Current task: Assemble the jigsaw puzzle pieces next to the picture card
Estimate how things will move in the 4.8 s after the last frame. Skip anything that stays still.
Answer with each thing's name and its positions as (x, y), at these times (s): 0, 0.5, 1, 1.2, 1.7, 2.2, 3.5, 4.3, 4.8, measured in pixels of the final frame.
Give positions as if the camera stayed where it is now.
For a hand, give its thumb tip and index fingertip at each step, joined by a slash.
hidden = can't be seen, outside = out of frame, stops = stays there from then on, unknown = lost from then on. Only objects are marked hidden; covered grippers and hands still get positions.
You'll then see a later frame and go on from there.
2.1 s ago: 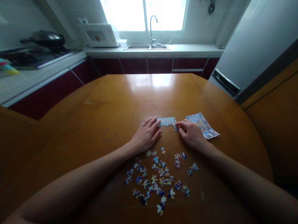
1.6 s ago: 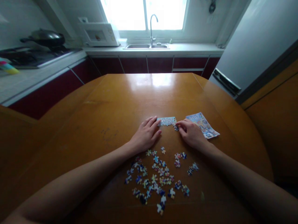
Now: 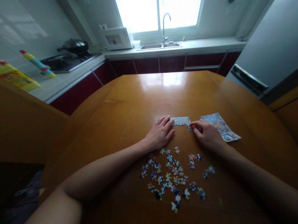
right hand: (194, 128)/(190, 127) (194, 128)/(190, 127) (194, 127)/(190, 126) (194, 128)/(190, 126) (194, 127)/(190, 126) (194, 127)/(190, 126) (188, 135)/(183, 134) (186, 138)/(183, 142) (181, 147)/(179, 149)

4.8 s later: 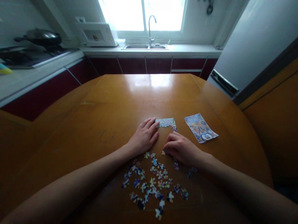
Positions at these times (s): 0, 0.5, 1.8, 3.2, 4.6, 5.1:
right hand: (166, 150)/(164, 153) (166, 151)/(165, 153) (170, 147)/(166, 148) (190, 154)/(190, 158) (182, 164)/(181, 169) (181, 151)/(184, 156)

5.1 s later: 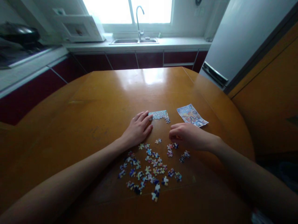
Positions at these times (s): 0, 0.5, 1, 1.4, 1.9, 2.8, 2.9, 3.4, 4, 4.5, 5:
right hand: (173, 140)/(176, 144) (167, 147)/(170, 151) (167, 149)/(169, 152) (166, 150)/(169, 153) (163, 159)/(166, 162) (163, 156)/(163, 159) (161, 158)/(162, 161) (157, 163)/(157, 164) (157, 162)/(159, 163) (158, 162)/(158, 164) (157, 156)/(158, 159)

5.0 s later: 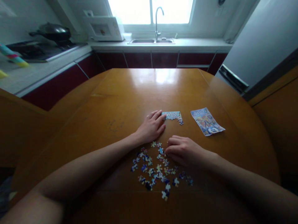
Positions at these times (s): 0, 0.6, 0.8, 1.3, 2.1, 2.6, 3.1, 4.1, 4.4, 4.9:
dark mottled jigsaw piece: (141, 179) (141, 179) (141, 179) (141, 179) (141, 179) (141, 179) (141, 179) (141, 179) (141, 179) (139, 192)
right hand: (169, 155)/(169, 158) (166, 156)/(163, 157) (168, 148)/(164, 150) (169, 151)/(167, 154) (166, 160)/(166, 162) (167, 157)/(166, 159) (167, 157)/(166, 159) (159, 171)/(157, 172) (145, 189)/(149, 183) (146, 189)/(147, 192)

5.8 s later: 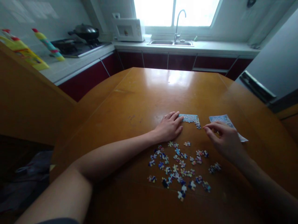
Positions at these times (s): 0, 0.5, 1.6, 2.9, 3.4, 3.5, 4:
right hand: (205, 129)/(204, 132) (209, 129)/(207, 132) (210, 128)/(207, 130) (196, 139)/(195, 143) stops

